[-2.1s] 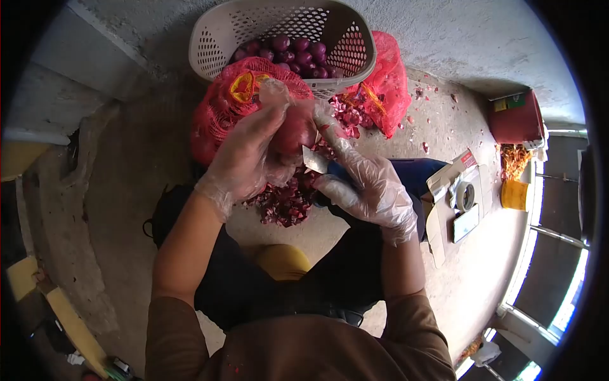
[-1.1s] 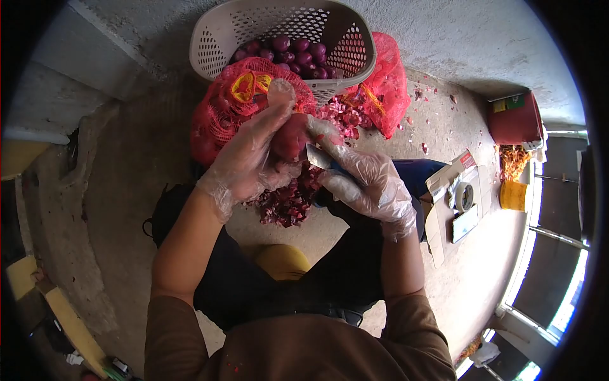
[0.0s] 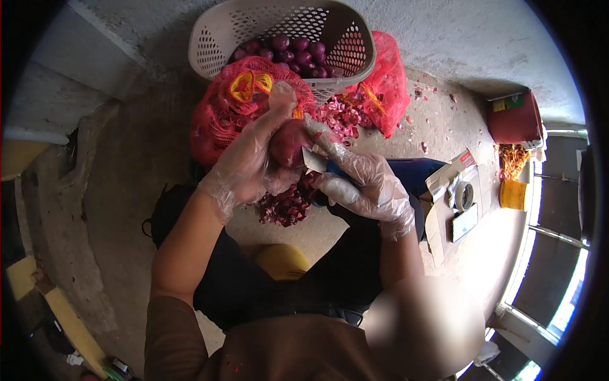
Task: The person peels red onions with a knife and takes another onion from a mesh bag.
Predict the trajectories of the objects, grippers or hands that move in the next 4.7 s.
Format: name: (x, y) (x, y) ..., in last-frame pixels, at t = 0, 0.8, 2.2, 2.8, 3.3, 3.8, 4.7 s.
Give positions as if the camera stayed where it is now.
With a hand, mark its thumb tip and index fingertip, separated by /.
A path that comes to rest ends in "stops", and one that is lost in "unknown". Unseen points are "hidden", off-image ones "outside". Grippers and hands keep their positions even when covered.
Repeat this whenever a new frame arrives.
red onion: (289, 144) (291, 144) (292, 137) (293, 137) (297, 139) (300, 140) (304, 146)
small blue-handled knife: (325, 165) (327, 165) (326, 159) (330, 161) (326, 155) (332, 146) (335, 152)
left hand: (284, 94)/(302, 112) (288, 109)/(302, 102) (286, 98)/(309, 116) (285, 98)/(311, 122) (286, 97)/(318, 122) (291, 99)/(315, 124) (295, 114)/(318, 116)
right hand: (322, 184)/(313, 130) (325, 185)/(313, 132) (325, 178)/(319, 127) (326, 176)/(325, 122) (319, 177)/(319, 122) (330, 164)/(327, 119) (332, 171)/(329, 121)

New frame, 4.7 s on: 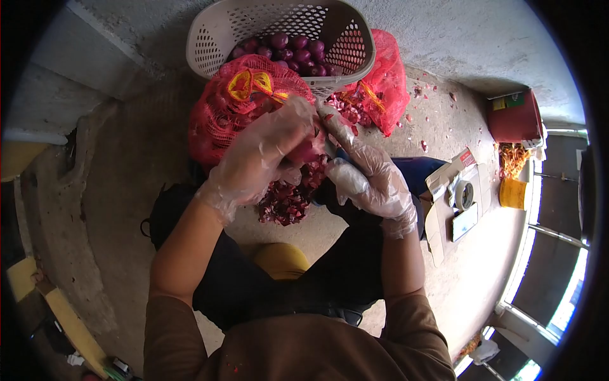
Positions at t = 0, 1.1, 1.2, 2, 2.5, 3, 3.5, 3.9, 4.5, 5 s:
red onion: (304, 147) (316, 139) (317, 139) (313, 136) (315, 136) (304, 132) (308, 135) (313, 138) stops
small blue-handled knife: (335, 152) (340, 159) (341, 158) (339, 158) (344, 151) (343, 157) (341, 154) (355, 147) (337, 158) (353, 142)
left hand: (294, 114)/(317, 115) (312, 150)/(324, 116) (313, 151)/(326, 117) (308, 132)/(315, 110) (315, 138)/(322, 112) (318, 144)/(322, 111) (317, 144)/(320, 114) (308, 128)/(324, 108) (306, 124)/(325, 108) (302, 123)/(318, 104)
right hand: (331, 172)/(329, 120) (337, 178)/(333, 122) (338, 174)/(331, 128) (337, 179)/(335, 119) (340, 169)/(338, 118) (337, 175)/(344, 107) (338, 170)/(336, 116) (348, 163)/(348, 111) (334, 177)/(331, 122) (346, 159)/(345, 112)

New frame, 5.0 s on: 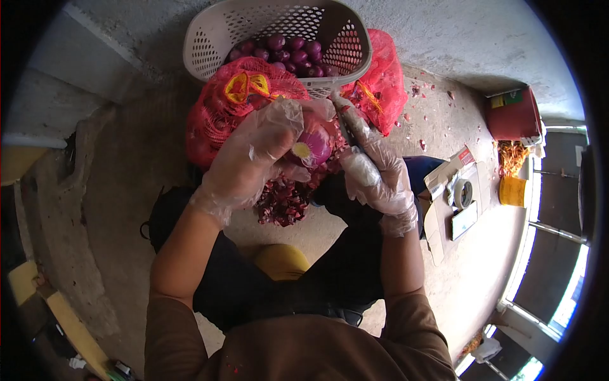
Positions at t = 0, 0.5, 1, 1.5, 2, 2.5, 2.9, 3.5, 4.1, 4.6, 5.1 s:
red onion: (310, 144) (313, 139) (313, 139) (314, 138) (303, 139) (305, 140) (298, 145) (295, 141) (300, 146) (300, 135) (289, 126)
small blue-handled knife: (349, 143) (338, 156) (338, 145) (358, 142) (329, 158) (347, 139) (355, 140) (341, 160) (334, 145) (346, 138) (352, 135)
left hand: (296, 125)/(313, 106) (303, 132)/(315, 102) (302, 131)/(316, 101) (298, 133)/(314, 97) (280, 117)/(313, 99) (281, 123)/(310, 93) (282, 126)/(302, 98) (290, 120)/(308, 104) (296, 139)/(313, 101) (289, 110)/(313, 98) (279, 96)/(302, 87)
right hand: (342, 160)/(341, 113) (333, 173)/(336, 108) (333, 161)/(330, 119) (349, 160)/(345, 110) (326, 175)/(320, 125) (341, 152)/(335, 106) (350, 152)/(348, 106) (338, 179)/(338, 114) (334, 161)/(331, 119) (343, 152)/(341, 109) (348, 150)/(347, 109)

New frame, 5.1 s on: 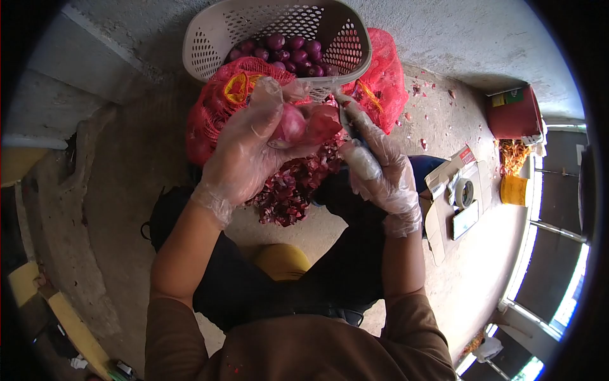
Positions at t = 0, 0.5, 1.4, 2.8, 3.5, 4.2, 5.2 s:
red onion: (287, 126) (281, 117) (304, 137) (295, 141) (299, 143) (302, 131) (306, 132)
small blue-handled knife: (351, 134) (341, 159) (335, 172) (329, 162) (328, 151) (354, 149) (338, 161)
left hand: (277, 96)/(300, 87) (262, 98)/(290, 86) (293, 127)/(313, 116) (288, 110)/(299, 119) (286, 116)/(308, 116) (285, 131)/(301, 92) (292, 133)/(303, 93)
right hand: (348, 149)/(346, 109) (344, 173)/(342, 128) (341, 186)/(330, 130) (324, 182)/(325, 122) (329, 169)/(323, 122) (348, 164)/(350, 103) (336, 171)/(334, 110)

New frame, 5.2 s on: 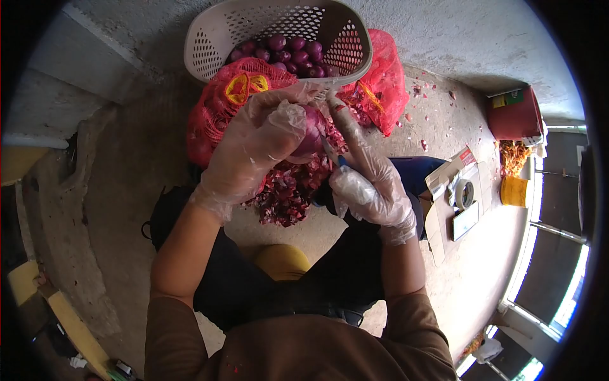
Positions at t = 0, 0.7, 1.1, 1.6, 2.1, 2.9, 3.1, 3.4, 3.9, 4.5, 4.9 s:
red onion: (306, 132) (305, 133) (305, 136) (304, 131) (306, 134) (295, 133) (289, 131) (290, 128) (302, 128) (299, 135) (298, 137)
small blue-handled knife: (339, 162) (341, 160) (331, 152) (340, 162) (333, 149) (361, 132) (354, 138) (336, 160) (336, 158) (328, 155) (331, 153)
left hand: (293, 133)/(304, 94) (290, 134)/(302, 93) (293, 138)/(304, 97) (295, 131)/(302, 91) (296, 132)/(306, 94) (299, 149)/(307, 92) (261, 118)/(296, 81) (270, 108)/(299, 83) (288, 123)/(306, 86) (293, 129)/(307, 97) (305, 134)/(309, 100)
right hand: (336, 171)/(335, 111) (345, 165)/(338, 118) (331, 172)/(323, 128) (335, 171)/(335, 112) (326, 165)/(327, 116) (349, 142)/(360, 95) (345, 156)/(354, 100) (330, 179)/(340, 112) (328, 176)/(337, 114) (323, 178)/(322, 123) (324, 174)/(326, 120)

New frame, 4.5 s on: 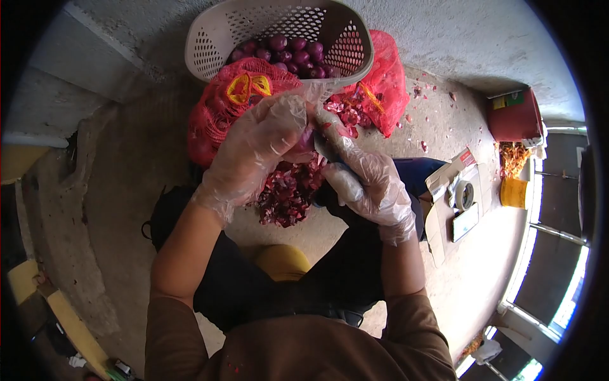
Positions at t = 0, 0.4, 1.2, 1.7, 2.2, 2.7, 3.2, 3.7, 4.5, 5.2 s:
red onion: (302, 136) (300, 138) (301, 139) (309, 142) (312, 138) (312, 134) (309, 131) (316, 136) (308, 134) (308, 133)
small blue-handled knife: (330, 156) (332, 154) (329, 150) (345, 135) (342, 151) (352, 139) (336, 151) (358, 145) (346, 158) (340, 152)
left hand: (296, 131)/(309, 98) (308, 135)/(311, 101) (303, 130)/(310, 99) (289, 146)/(306, 102) (303, 138)/(318, 92) (297, 143)/(306, 102) (292, 133)/(312, 107) (301, 141)/(321, 111) (302, 133)/(312, 97) (292, 117)/(312, 102)
right hand: (325, 179)/(324, 125) (326, 175)/(328, 122) (326, 171)/(322, 130) (339, 154)/(339, 108) (338, 168)/(333, 125) (344, 156)/(341, 115) (327, 171)/(327, 113) (350, 157)/(352, 103) (344, 173)/(343, 116) (333, 175)/(336, 106)

